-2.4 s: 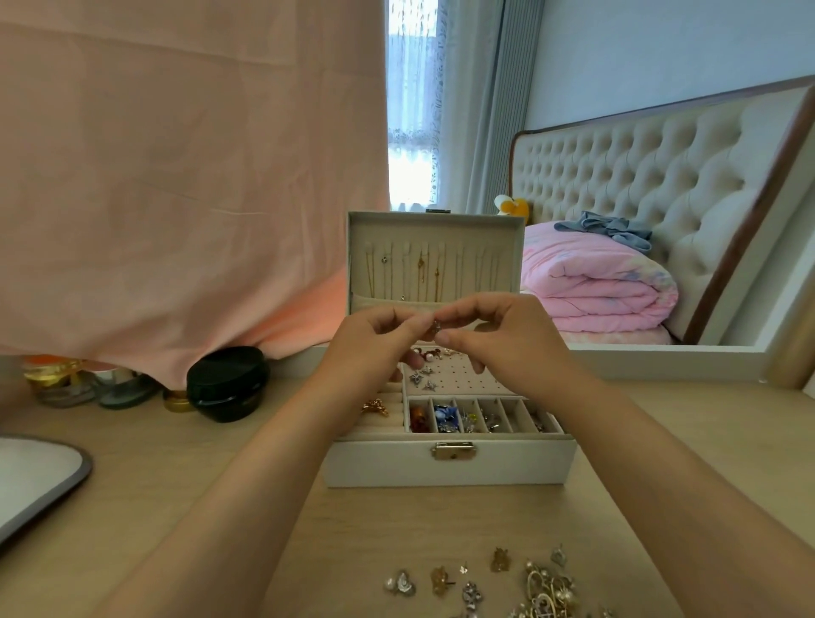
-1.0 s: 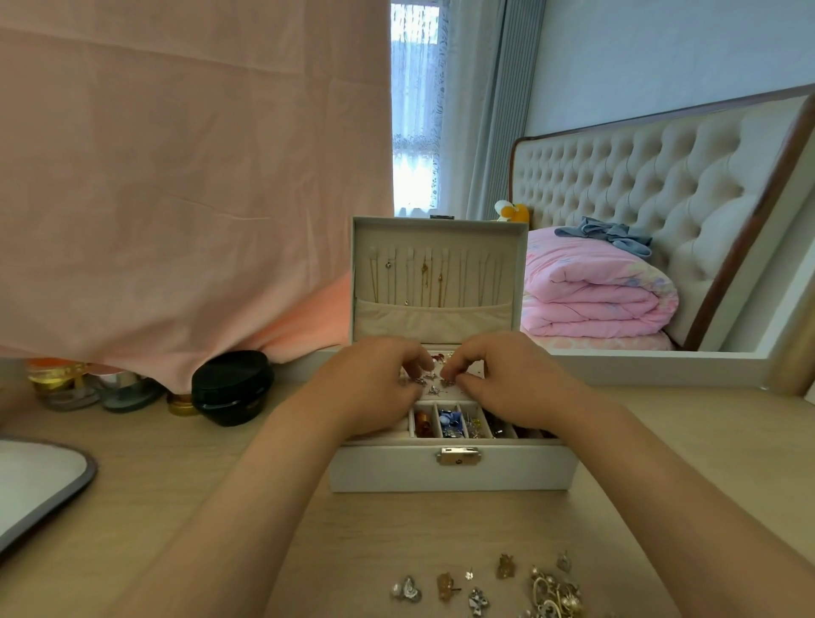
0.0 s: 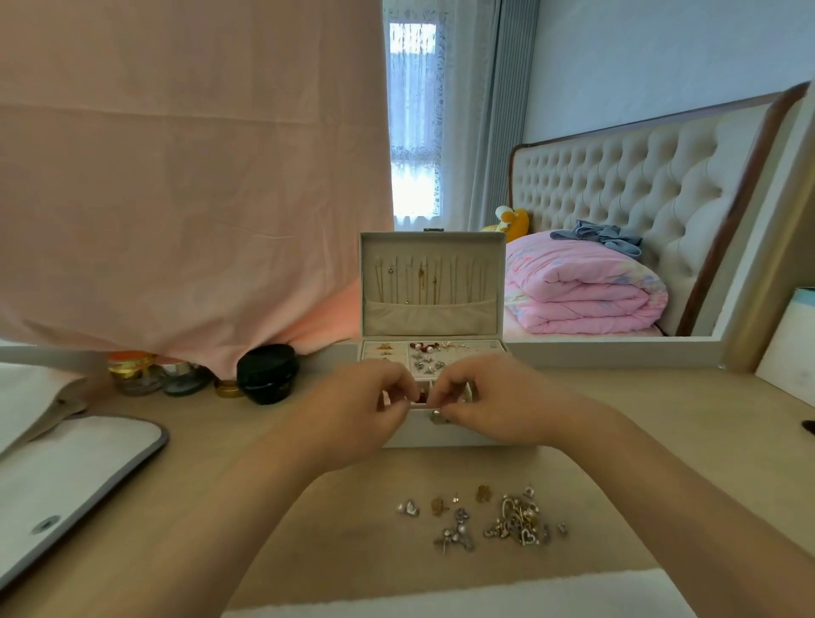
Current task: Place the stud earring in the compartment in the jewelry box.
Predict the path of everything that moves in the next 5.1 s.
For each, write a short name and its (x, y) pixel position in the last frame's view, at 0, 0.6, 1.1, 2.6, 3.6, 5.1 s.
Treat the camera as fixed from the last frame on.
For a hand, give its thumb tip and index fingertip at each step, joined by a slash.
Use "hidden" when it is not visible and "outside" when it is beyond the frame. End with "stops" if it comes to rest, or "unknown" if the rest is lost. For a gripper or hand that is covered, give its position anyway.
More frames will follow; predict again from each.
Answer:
gold stud earring: (439, 506) (433, 506) (419, 463) (435, 409) (457, 296) (466, 349)
gold stud earring: (484, 493) (484, 493) (484, 493) hidden hidden (445, 320)
left hand: (408, 400)/(420, 399) (411, 496)/(420, 490) (428, 478)/(430, 465) (432, 424)/(445, 403) (457, 296)/(460, 296) (447, 312)/(447, 313)
right hand: (441, 407)/(425, 406) (429, 498)/(413, 495) (418, 467)/(420, 470) (438, 423)/(442, 408) (459, 304)/(458, 291) (468, 341)/(465, 346)

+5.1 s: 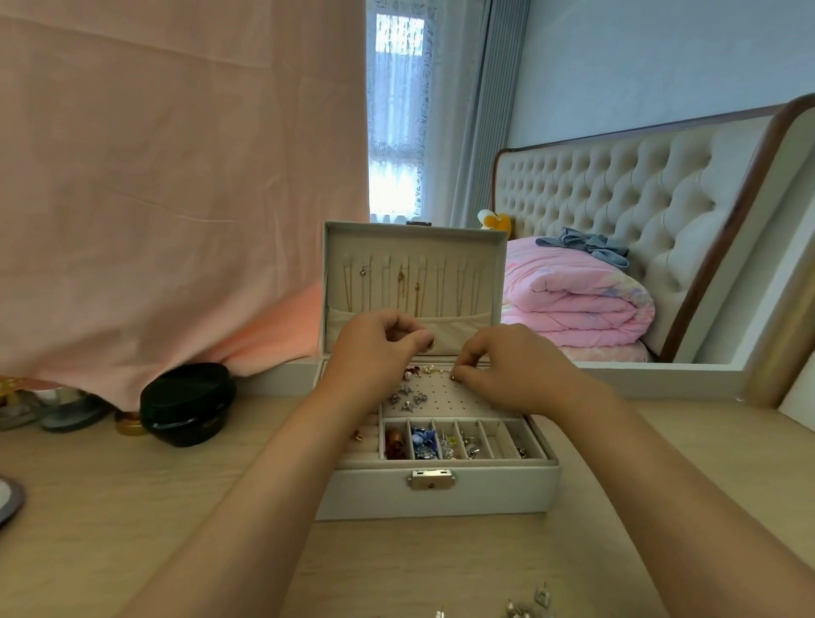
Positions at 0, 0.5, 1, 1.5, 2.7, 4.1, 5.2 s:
gold stud earring: (429, 340) (449, 326) (466, 362) (465, 369) (469, 374) stops
silver heart earring: outside outside outside outside outside outside (440, 483)
tiny stud earring: (441, 613) (441, 613) (441, 613) (441, 613) (441, 613) (441, 613) (467, 464)
left hand: (432, 330)/(432, 331) (446, 323)/(452, 321) (456, 372)/(455, 364) (449, 371)/(449, 358) (448, 484)/(447, 489) outside (441, 488)/(459, 487)
right hand: (457, 366)/(452, 372) (458, 326)/(454, 323) (469, 353)/(464, 355) (469, 361)/(462, 367) (465, 515)/(448, 522) (448, 609)/(421, 603) (479, 467)/(469, 468)

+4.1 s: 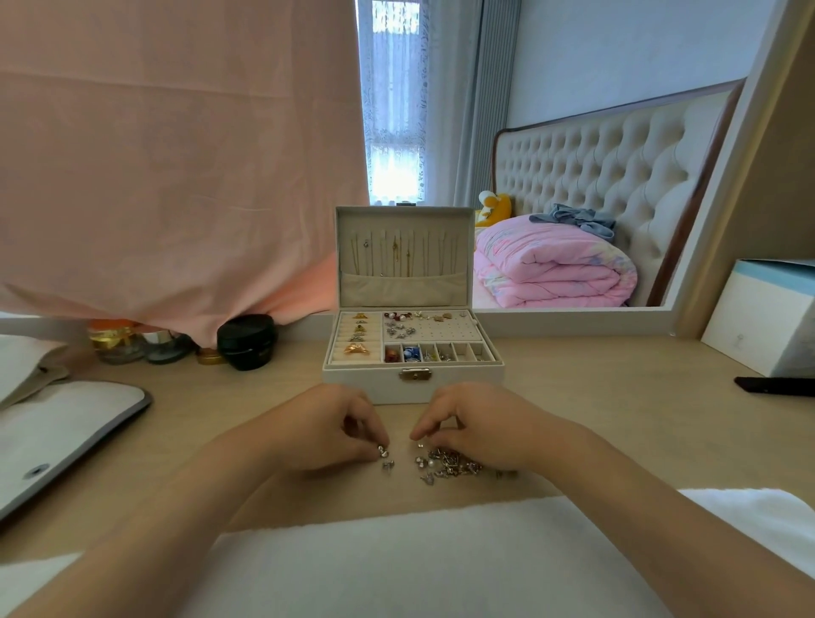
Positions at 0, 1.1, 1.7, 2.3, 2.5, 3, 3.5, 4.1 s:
silver heart earring: (383, 451) (420, 371) (427, 350) (433, 333) (435, 328) (435, 328) (435, 328) hidden
tiny stud earring: (420, 443) (436, 356) (453, 299) (444, 299) (445, 296) (446, 291) (471, 299) (464, 315)
left hand: (383, 452)/(393, 445) (419, 370)/(430, 368) (448, 309)/(450, 305) (454, 306)/(456, 300) (453, 305)/(457, 298) (448, 288)/(452, 292) (441, 305)/(447, 299) (440, 325)/(443, 322)
right hand: (424, 437)/(408, 436) (442, 356)/(435, 355) (455, 301)/(454, 298) (447, 299)/(447, 288) (447, 296)/(451, 289) (450, 294)/(451, 288) (473, 299)/(472, 300) (464, 313)/(464, 320)

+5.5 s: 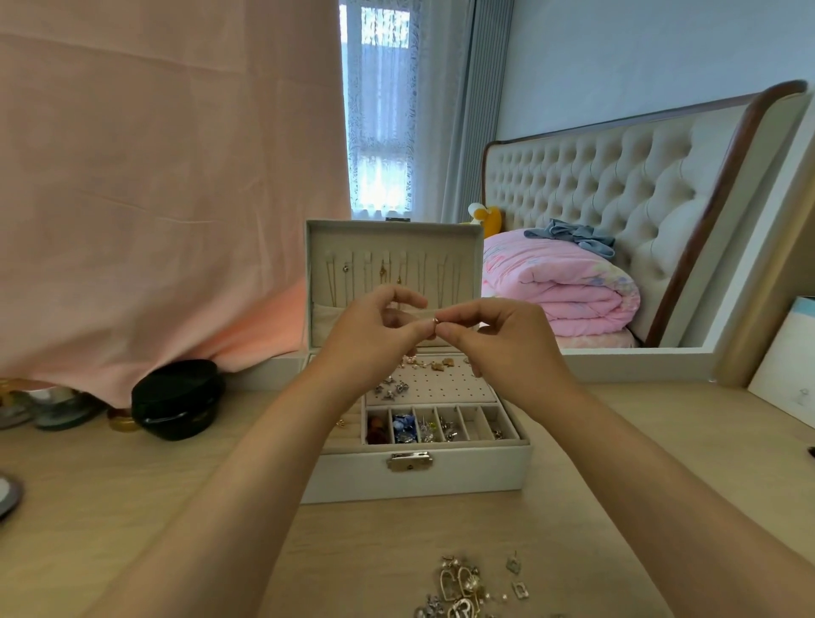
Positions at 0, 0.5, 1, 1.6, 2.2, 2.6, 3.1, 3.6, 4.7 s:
silver pearl stud earring: (436, 320) (428, 351) (406, 385) (416, 388) stops
square silver earring: (513, 563) (513, 563) (513, 563) (513, 563) (513, 563) (511, 561) (483, 544) (473, 537) hidden
square silver earring: (521, 590) (521, 590) (521, 590) (521, 590) (521, 590) (521, 590) (521, 590) (521, 590) (484, 520)
left hand: (433, 320)/(430, 306) (407, 349)/(416, 351) (400, 388)/(413, 380) (412, 388)/(417, 371) (459, 474)/(469, 469) (490, 563)/(491, 540) (496, 572)/(488, 547) (474, 548)/(481, 528) (480, 525)/(493, 516)
right hand: (438, 328)/(435, 317) (429, 354)/(430, 341) (410, 379)/(412, 379) (429, 384)/(411, 377) (488, 496)/(473, 494) (514, 560)/(495, 546) (485, 553)/(488, 553) (523, 586)/(509, 562) (488, 532)/(486, 546)

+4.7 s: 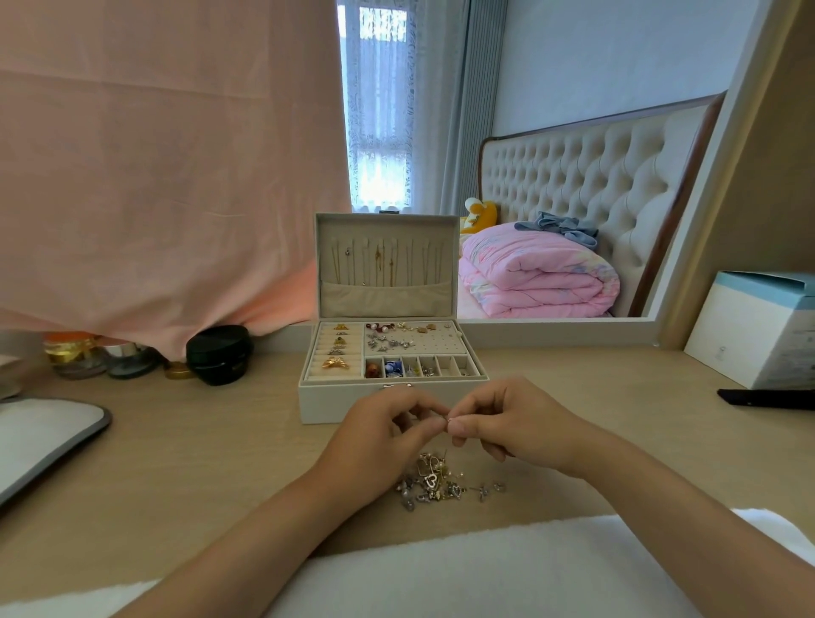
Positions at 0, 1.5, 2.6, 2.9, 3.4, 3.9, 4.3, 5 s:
square silver earring: hidden hidden hidden (431, 293) (432, 295) (441, 333) stops
square silver earring: (447, 419) (426, 293) (442, 332) (445, 339) stops
left hand: (443, 421)/(452, 414) (426, 296)/(427, 292) (427, 296)/(422, 297) (429, 289)/(424, 293) (432, 283)/(437, 299) (428, 334)/(435, 330) (428, 332)/(437, 321) (431, 330)/(438, 319)
right hand: (449, 425)/(447, 432) (424, 303)/(419, 294) (442, 322)/(438, 326) (439, 302)/(431, 296) (439, 298)/(435, 291) (441, 328)/(444, 329) (451, 322)/(442, 328) (454, 324)/(437, 322)

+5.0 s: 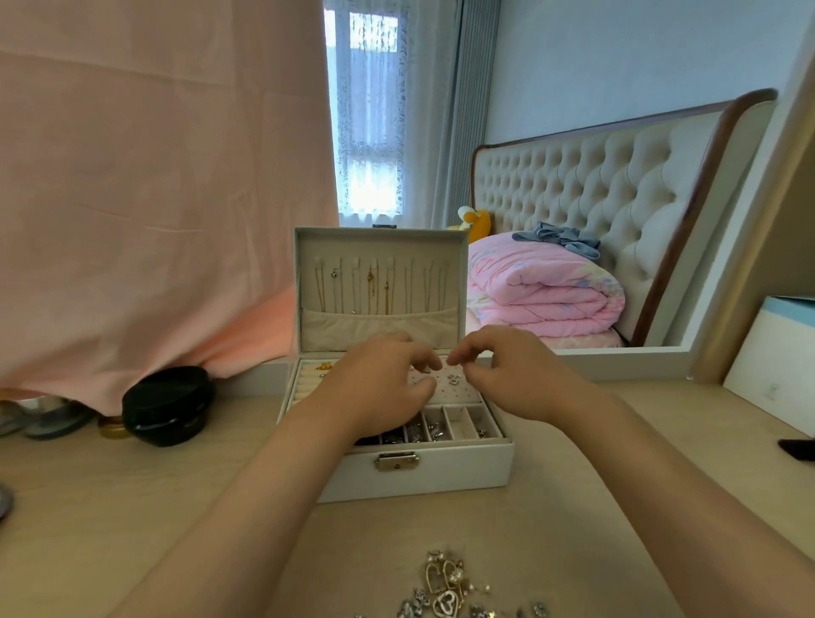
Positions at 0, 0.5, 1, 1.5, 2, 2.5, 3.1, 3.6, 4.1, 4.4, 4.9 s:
crystal stud earring: (540, 609) (540, 609) (522, 616) (451, 525) (431, 499) (431, 514) (426, 405) (442, 328) (453, 352) (457, 353) (456, 333)
crystal stud earring: hidden hidden hidden hidden outside (477, 617) (474, 441) (463, 359) (467, 391) hidden hidden
left hand: (438, 375)/(446, 359) (449, 515)/(454, 507) outside/(506, 596) (471, 561)/(474, 534) (433, 517)/(437, 500) (434, 532)/(444, 513) (427, 415)/(436, 404) (449, 331)/(446, 321) (455, 352)/(457, 346) (458, 357)/(463, 347) (456, 328)/(453, 328)
right hand: (466, 366)/(445, 363) (474, 533)/(457, 535) outside/(517, 617) (445, 524)/(470, 568) outside/(473, 603) (483, 609)/(465, 610) (479, 439)/(476, 435) (472, 360)/(466, 363) (472, 390)/(466, 391) (476, 393)/(465, 392) (459, 340)/(456, 326)

